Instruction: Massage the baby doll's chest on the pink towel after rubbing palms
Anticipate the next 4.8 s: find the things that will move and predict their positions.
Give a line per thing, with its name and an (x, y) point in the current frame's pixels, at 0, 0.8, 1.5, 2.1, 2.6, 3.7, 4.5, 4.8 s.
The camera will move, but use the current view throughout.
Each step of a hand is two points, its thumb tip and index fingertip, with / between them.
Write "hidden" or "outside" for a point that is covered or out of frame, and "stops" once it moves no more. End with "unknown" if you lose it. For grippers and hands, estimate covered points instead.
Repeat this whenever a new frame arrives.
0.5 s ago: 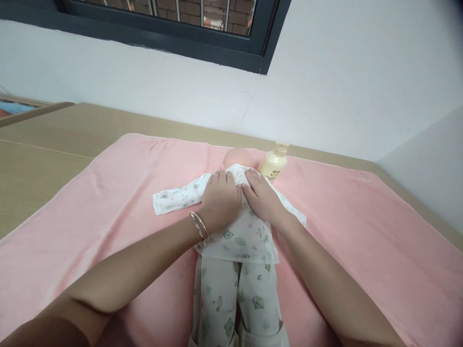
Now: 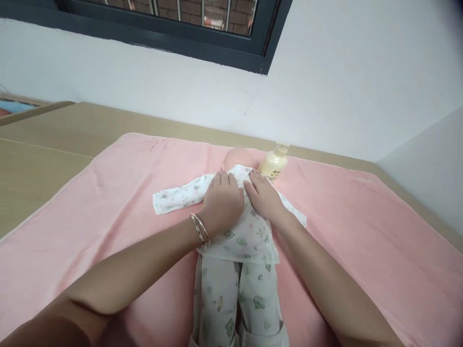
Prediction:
left hand: (240, 188)/(233, 178) (236, 183)/(232, 186) stops

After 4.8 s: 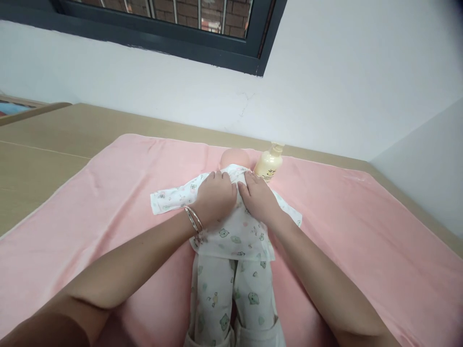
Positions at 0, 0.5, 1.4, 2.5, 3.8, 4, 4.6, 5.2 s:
right hand: (239, 183)/(243, 173) (240, 184)/(242, 175) (241, 181)/(242, 174) (242, 186)/(239, 180) (244, 185)/(246, 190) (243, 184)/(245, 185) (241, 181)/(243, 179) (241, 181)/(237, 170)

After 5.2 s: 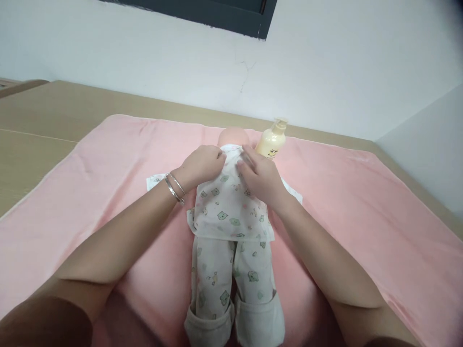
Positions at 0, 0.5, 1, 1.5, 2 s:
left hand: (225, 155)/(222, 169) (212, 140)/(215, 150) (216, 138)/(223, 137) (244, 93)/(261, 106) (248, 90)/(262, 106)
right hand: (239, 162)/(235, 151) (234, 170)/(224, 154) (230, 173)/(220, 161) (280, 137)/(289, 108) (271, 145)/(273, 118)

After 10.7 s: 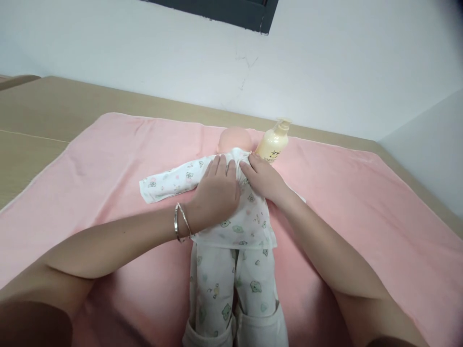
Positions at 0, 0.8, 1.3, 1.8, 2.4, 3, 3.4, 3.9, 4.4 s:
left hand: (235, 180)/(233, 162) (228, 168)/(229, 161) (231, 183)/(231, 166) (224, 165)/(224, 169) (226, 166)/(227, 167) (229, 171)/(228, 166) (227, 170)/(229, 163) (230, 174)/(230, 160) (231, 176)/(231, 170)
right hand: (241, 162)/(240, 164) (238, 171)/(242, 155) (239, 170)/(240, 162) (242, 172)/(237, 172) (240, 177)/(240, 166) (238, 176)/(239, 162) (239, 173)/(238, 159) stops

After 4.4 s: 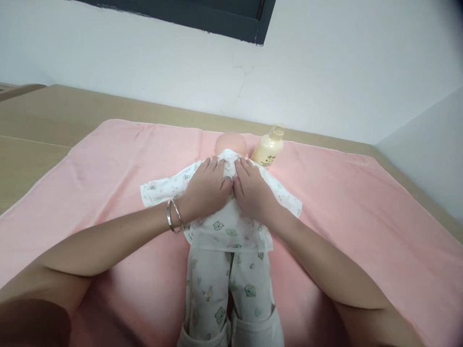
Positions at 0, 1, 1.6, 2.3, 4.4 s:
left hand: (227, 180)/(228, 174) (223, 171)/(226, 162) stops

